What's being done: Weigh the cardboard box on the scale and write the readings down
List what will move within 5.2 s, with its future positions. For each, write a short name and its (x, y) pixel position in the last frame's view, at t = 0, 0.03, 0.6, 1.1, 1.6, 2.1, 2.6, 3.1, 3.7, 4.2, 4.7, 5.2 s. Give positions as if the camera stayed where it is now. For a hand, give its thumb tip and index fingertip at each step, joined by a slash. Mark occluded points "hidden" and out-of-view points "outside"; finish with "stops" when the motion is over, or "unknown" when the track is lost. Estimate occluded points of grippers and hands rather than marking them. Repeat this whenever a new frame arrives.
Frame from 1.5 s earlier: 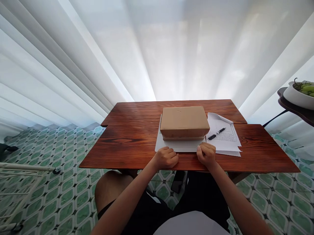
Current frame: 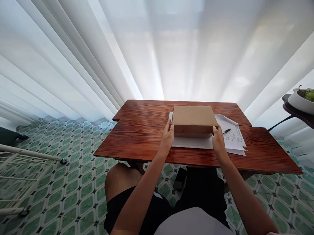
brown cardboard box: (194, 121) (194, 121) (194, 120) (182, 117) (153, 120) (144, 126) (141, 128) stops
left hand: (173, 125)/(170, 119) (173, 125)/(171, 119) (175, 125)/(173, 118) (160, 124)/(158, 117) (129, 129)/(130, 122) (118, 135)/(119, 129) (115, 137)/(117, 131) (112, 140)/(106, 131) (164, 143)/(173, 143) (217, 155)/(222, 155) (231, 158)/(235, 155) (230, 158)/(234, 156)
right hand: (215, 127)/(214, 120) (214, 126)/(212, 120) (213, 125)/(212, 119) (199, 123)/(199, 115) (169, 125)/(170, 116) (157, 129)/(160, 120) (155, 132)/(157, 123) (156, 138)/(159, 127) (196, 134)/(196, 130) (232, 126)/(229, 126) (227, 129)/(225, 132) (230, 129)/(226, 126)

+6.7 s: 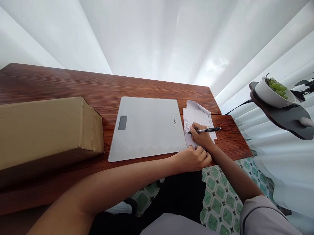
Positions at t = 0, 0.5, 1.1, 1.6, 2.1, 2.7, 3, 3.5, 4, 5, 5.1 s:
black pen: (205, 131) (205, 130) (205, 129) (205, 130) (205, 129) (211, 129) (210, 129) (197, 121) (195, 122) (193, 125) (193, 125)
left hand: (205, 158)/(204, 155) (205, 159)/(205, 155) (204, 157)/(203, 158) (204, 157)/(203, 158) (204, 157)/(203, 158) (204, 157)/(204, 156) (205, 159)/(204, 155) (203, 158)/(202, 157) (202, 159)/(203, 156) (159, 178)/(162, 175) (151, 178)/(154, 176)
right hand: (190, 127)/(194, 134) (190, 127)/(194, 134) (191, 127)/(194, 133) (191, 127)/(194, 134) (191, 127)/(194, 134) (196, 124)/(197, 131) (202, 118)/(204, 119) (205, 122)/(205, 117) (204, 119)/(202, 121) (205, 119)/(203, 124) (204, 119)/(203, 124)

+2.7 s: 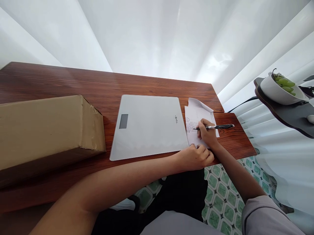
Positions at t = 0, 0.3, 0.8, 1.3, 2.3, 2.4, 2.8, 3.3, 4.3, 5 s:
brown cardboard box: (48, 137) (48, 137) (48, 137) (48, 137) (48, 137) (48, 137) (48, 137) (48, 137) (8, 148) (3, 150)
black pen: (214, 127) (213, 127) (200, 118) (195, 119) (199, 121) stops
left hand: (207, 156)/(207, 154) (207, 158)/(207, 153) (205, 156)/(205, 156) (205, 158)/(205, 154) (161, 176)/(164, 174) (152, 176)/(155, 175) (37, 198)/(43, 195) unknown
right hand: (199, 122)/(199, 129) (205, 116)/(207, 117) (207, 120)/(207, 114) (207, 117)/(204, 119) (207, 117)/(205, 122) (207, 117)/(206, 123) (191, 121)/(187, 124) (77, 137)/(60, 115) (67, 149)/(76, 120) (62, 147)/(75, 122)

